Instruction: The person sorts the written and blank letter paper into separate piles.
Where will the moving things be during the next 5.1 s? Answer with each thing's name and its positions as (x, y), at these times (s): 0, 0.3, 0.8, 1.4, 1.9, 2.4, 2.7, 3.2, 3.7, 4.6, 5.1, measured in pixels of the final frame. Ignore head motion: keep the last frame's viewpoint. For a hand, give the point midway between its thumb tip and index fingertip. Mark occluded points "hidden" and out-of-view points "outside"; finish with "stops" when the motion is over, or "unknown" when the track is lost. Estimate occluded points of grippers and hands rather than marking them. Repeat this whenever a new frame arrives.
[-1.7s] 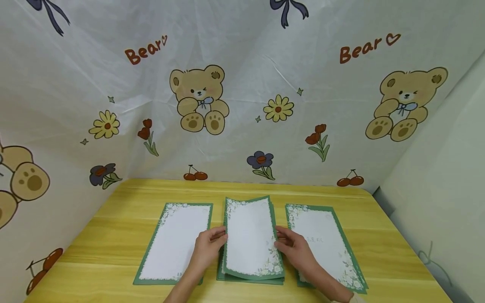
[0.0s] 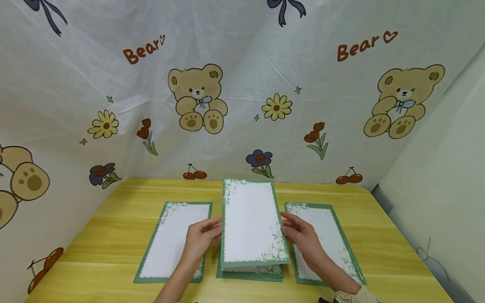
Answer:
blank green-bordered letter paper: (252, 221) (250, 221) (248, 222) (241, 224) (220, 227) (196, 235) (186, 238) (182, 244) (180, 246) stops
left hand: (225, 224) (223, 224) (222, 224) (213, 225) (191, 228) (168, 234) (159, 238) (155, 240) (155, 242) (156, 239) (187, 229)
right hand: (285, 220) (283, 222) (281, 223) (273, 225) (251, 228) (227, 234) (218, 238) (212, 241) (211, 244) (219, 241) (258, 229)

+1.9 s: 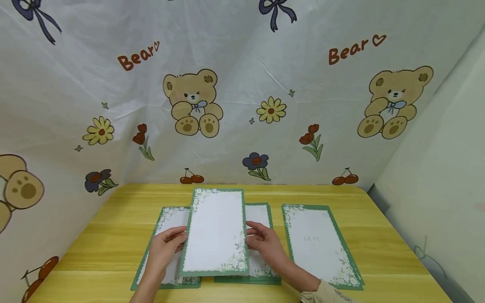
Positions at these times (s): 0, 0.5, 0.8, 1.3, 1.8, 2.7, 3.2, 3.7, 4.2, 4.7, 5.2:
blank green-bordered letter paper: (217, 231) (193, 239) (183, 243) (179, 248) (177, 250) stops
left hand: (188, 232) (165, 239) (156, 243) (152, 245) (152, 247) (153, 244) (184, 233) (212, 238) (221, 247) (225, 249) (227, 248)
right hand: (248, 231) (224, 237) (216, 242) (209, 245) (208, 248) (216, 244) (255, 231) (273, 235) (275, 242) (273, 246) (272, 246)

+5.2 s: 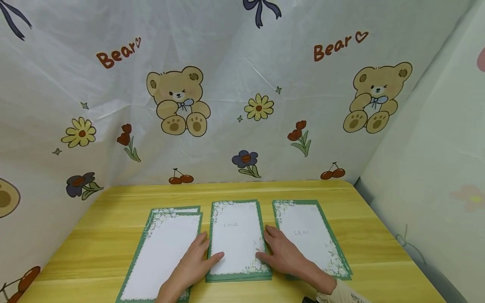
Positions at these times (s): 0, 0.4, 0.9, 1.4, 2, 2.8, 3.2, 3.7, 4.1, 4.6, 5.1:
written green-bordered letter paper: (237, 237) (237, 237) (237, 236) (237, 236) (238, 236) (240, 228) (248, 227) (272, 227) (288, 231) (303, 236) (305, 238)
left hand: (219, 247) (220, 245) (220, 244) (218, 238) (216, 242) (214, 235) (223, 234) (249, 234) (268, 238) (283, 240) (288, 252)
right hand: (263, 243) (262, 242) (262, 240) (262, 234) (266, 234) (272, 227) (279, 228) (305, 230) (322, 232) (336, 236) (339, 239)

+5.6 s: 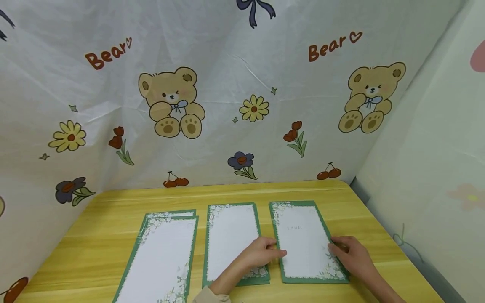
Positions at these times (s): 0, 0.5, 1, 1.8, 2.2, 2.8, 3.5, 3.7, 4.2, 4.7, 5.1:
left hand: (280, 254) (284, 254) (258, 237) (221, 240) (217, 241) (216, 244) unknown
right hand: (334, 243) (334, 241) (310, 231) (265, 237) (263, 239) (265, 243) (261, 244) unknown

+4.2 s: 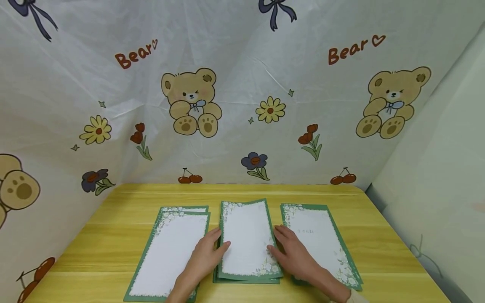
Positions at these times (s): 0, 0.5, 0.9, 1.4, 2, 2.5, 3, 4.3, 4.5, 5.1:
blank green-bordered letter paper: (248, 238) (247, 238) (248, 234) (248, 228) (245, 228) (235, 233) (217, 237) (179, 250) stops
left hand: (228, 238) (227, 236) (225, 235) (223, 231) (218, 232) (209, 236) (189, 239) (154, 247) (154, 246) (150, 248)
right hand: (274, 238) (273, 239) (279, 233) (281, 226) (278, 227) (269, 233) (249, 236) (210, 250) stops

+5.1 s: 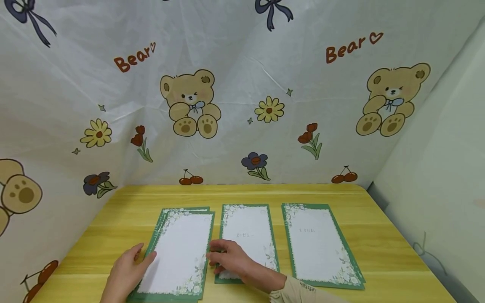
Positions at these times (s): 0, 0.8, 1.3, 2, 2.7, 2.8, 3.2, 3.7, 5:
written green-bordered letter paper: (247, 242) (247, 242) (247, 242) (247, 242) (247, 242) (247, 241) (247, 240) (248, 240) (248, 224)
left hand: (152, 249) (162, 246) (197, 238) (227, 251) (230, 249) (231, 248) (227, 245) (227, 243) (220, 231)
right hand: (210, 251) (230, 243) (266, 235) (276, 244) (273, 245) (273, 244) (272, 241) (272, 236) (281, 223)

